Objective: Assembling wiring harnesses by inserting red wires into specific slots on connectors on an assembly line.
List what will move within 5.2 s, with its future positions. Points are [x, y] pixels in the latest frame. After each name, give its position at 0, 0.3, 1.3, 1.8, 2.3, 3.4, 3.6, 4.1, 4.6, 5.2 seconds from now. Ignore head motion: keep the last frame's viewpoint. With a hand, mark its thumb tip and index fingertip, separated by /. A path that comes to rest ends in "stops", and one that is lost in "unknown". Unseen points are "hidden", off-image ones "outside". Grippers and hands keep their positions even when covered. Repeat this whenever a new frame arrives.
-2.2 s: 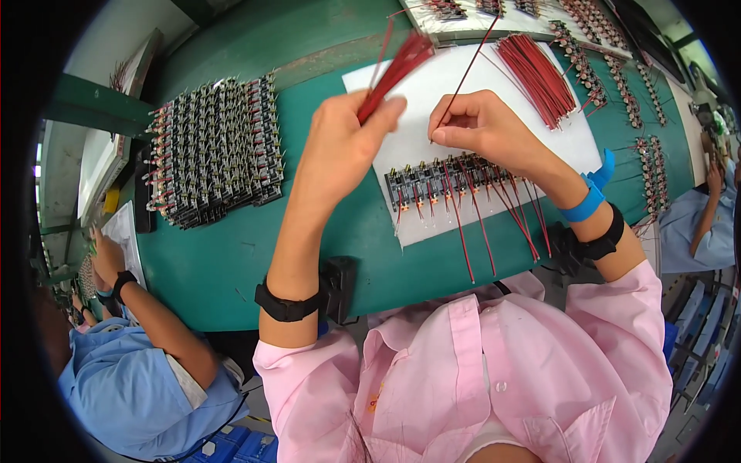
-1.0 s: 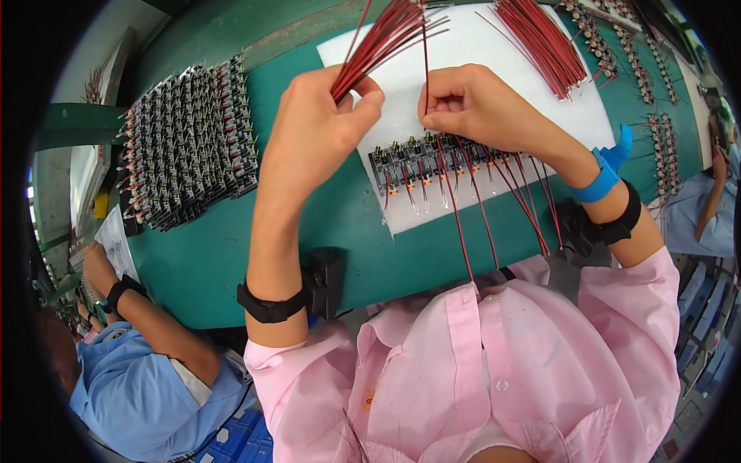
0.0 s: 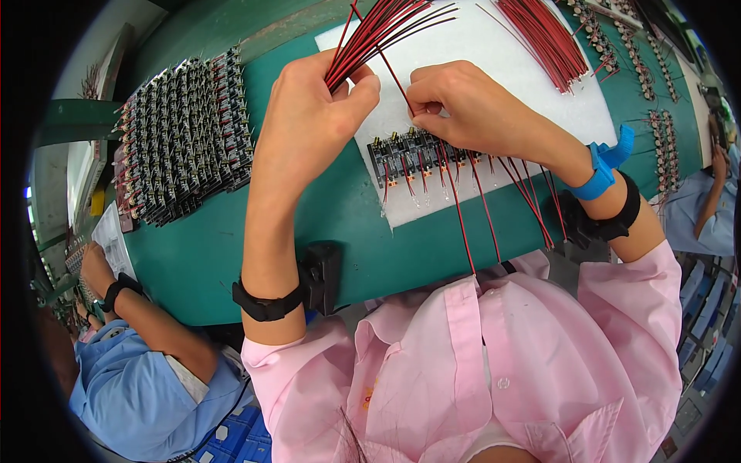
bundle of red and black wires: [365, 41] [364, 42] [229, 44] [243, 49] [242, 50] [333, 54] [333, 53] [316, 64] [372, 20] [359, 29]
red and black wire lead: [387, 64] [376, 69] [365, 107] [414, 77] [418, 123] [449, 205] stops
red and black wire lead: hidden hidden hidden hidden hidden hidden hidden [373, 17] outside [413, 7]
left hand: [370, 85]/[361, 89] [370, 84]/[361, 85] [286, 22]/[288, 21] [288, 21]/[294, 23] [287, 25]/[291, 26] [339, 36]/[378, 37] [351, 37]/[399, 37] [330, 40]/[369, 40] [413, 56]/[405, 70] [415, 69]/[405, 86]
right hand: [426, 114]/[428, 114] [424, 116]/[428, 112] [420, 117]/[425, 112] [426, 117]/[429, 112] [424, 121]/[426, 115] [410, 86]/[417, 86] [389, 88]/[401, 93] [393, 61]/[407, 76] [412, 37]/[416, 50] [412, 40]/[415, 53]

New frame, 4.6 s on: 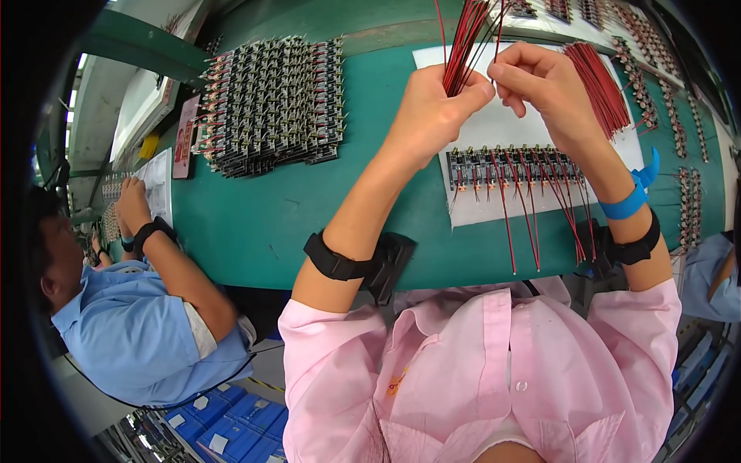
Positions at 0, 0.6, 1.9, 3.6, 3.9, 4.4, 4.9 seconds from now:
bundle of red and black wires: [463, 49] [454, 54] [507, 78] [426, 46] [427, 47] [341, 21] [348, 26]
red and black wire lead: [499, 32] [505, 49] [511, 81] hidden [482, 81] [472, 113] [498, 211]
left hand: [491, 86]/[482, 95] [493, 97]/[481, 108] [487, 115]/[475, 108] [476, 63]/[448, 75] [470, 66]/[445, 80] [401, 10]/[404, 45] [372, 15]/[378, 70]
right hand: [493, 70]/[493, 81] [493, 73]/[492, 83] [496, 105]/[490, 101] unknown

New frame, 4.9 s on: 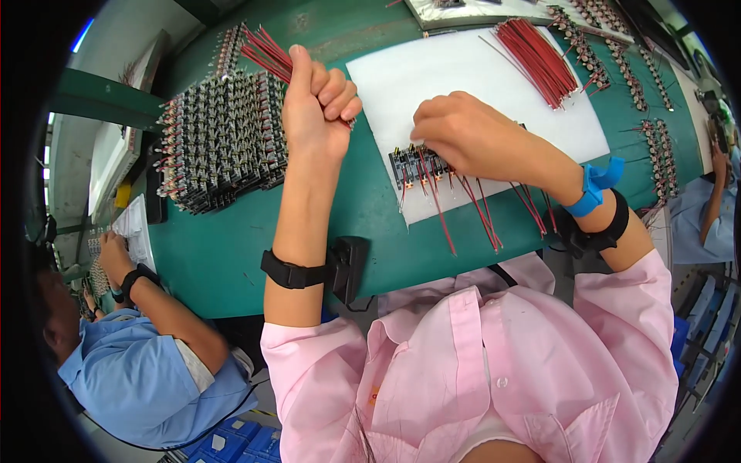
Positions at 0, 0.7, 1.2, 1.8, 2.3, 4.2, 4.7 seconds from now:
bundle of red and black wires: [276, 60] outside [236, 31] [240, 6] [163, 55] [151, 132] [199, 86]
red and black wire lead: [439, 206] [409, 210] stops
circuit board strip: [228, 51] [228, 51] [228, 51] [247, 27] [176, 98] [168, 154] [161, 158]
left hand: [295, 46]/[308, 95] outside/[319, 7] [237, 39]/[222, 43] [233, 28]/[221, 30] [164, 84]/[148, 99] [160, 152]/[151, 167] [230, 92]/[248, 125]
right hand: [437, 140]/[430, 135] [584, 170]/[576, 165] [577, 193]/[571, 187] [578, 189]/[571, 181] [571, 182]/[563, 177] unknown

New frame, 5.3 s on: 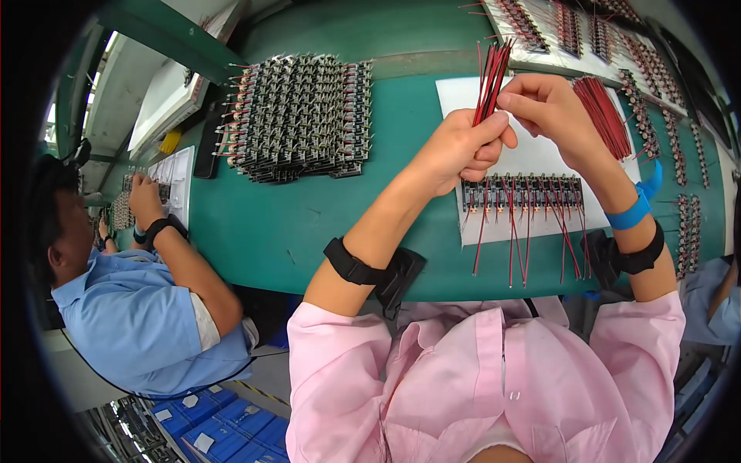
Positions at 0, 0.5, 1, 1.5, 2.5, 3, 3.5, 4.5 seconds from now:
bundle of red and black wires: [490, 87] [460, 87] [445, 86] [436, 93] [478, 94] [498, 108] [495, 111] [445, 86]
red and black wire lead: [502, 75] [519, 74] [506, 90] [518, 103] [513, 89] [525, 104] [524, 115] [474, 120]
left hand: [506, 113]/[506, 145] [488, 108]/[492, 131] [475, 101]/[481, 120] [459, 102]/[466, 108] [500, 122]/[497, 131] [493, 135]/[490, 131] [490, 140]/[483, 135] [469, 90]/[456, 115]
right hand: [501, 96]/[503, 109] [510, 85]/[512, 99] [498, 100]/[497, 108] [512, 125]/[514, 123] [503, 106]/[510, 119] [499, 125]/[498, 125] [500, 132]/[498, 131] [478, 169]/[487, 169]

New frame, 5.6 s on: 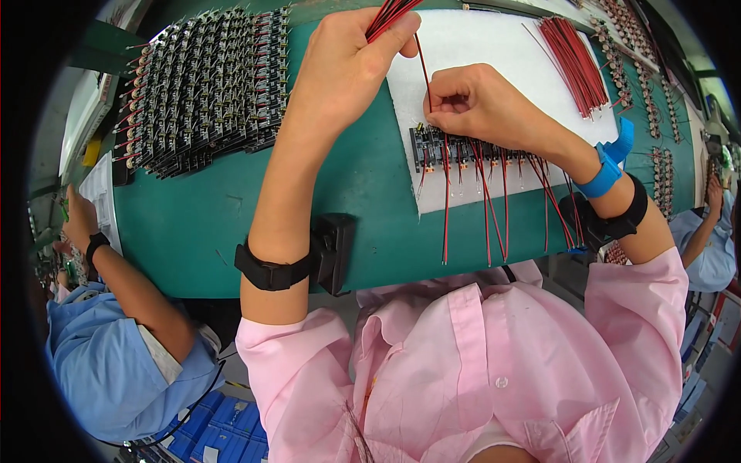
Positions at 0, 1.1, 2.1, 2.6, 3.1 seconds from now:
bundle of red and black wires: hidden [344, 2] [333, 5] [328, 7] [326, 8]
red and black wire lead: [424, 67] [411, 60] stops

